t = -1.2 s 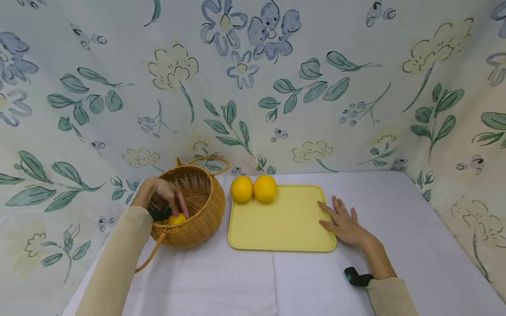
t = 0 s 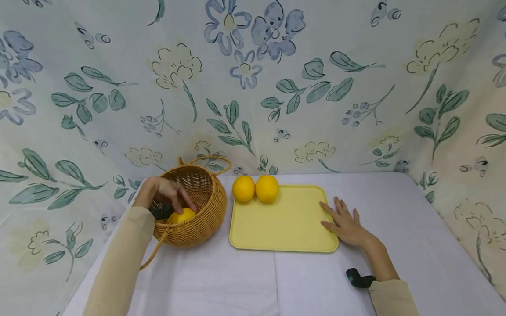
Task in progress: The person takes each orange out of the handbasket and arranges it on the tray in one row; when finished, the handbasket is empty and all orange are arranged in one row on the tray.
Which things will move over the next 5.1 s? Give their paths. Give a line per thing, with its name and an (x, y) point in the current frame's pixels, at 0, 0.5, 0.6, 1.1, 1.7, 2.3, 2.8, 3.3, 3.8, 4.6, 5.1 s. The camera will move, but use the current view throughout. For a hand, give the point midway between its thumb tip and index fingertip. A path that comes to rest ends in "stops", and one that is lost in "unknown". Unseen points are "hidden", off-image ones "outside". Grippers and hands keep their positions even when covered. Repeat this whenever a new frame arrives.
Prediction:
orange: (183, 218) (194, 202) (195, 201) (196, 199) (197, 199) (195, 191) (192, 171) (214, 153) (277, 173) (300, 191) (299, 191)
left hand: (193, 213) (202, 193) (202, 192) (202, 193) (202, 194) (200, 186) (190, 166) (215, 147) (283, 168) (308, 188) (309, 188)

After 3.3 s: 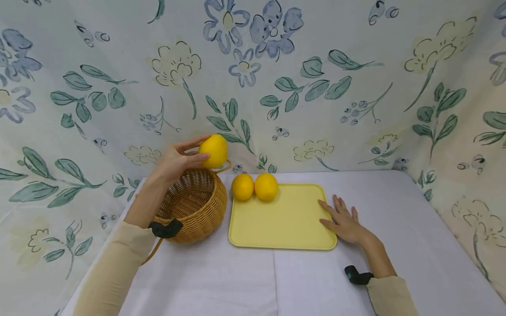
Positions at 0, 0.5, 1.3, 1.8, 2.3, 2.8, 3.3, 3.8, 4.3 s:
orange: (213, 151) (276, 171) (299, 189) (297, 189) (295, 188) (291, 187) stops
left hand: (215, 145) (282, 166) (307, 186) (308, 186) (304, 187) (299, 186) stops

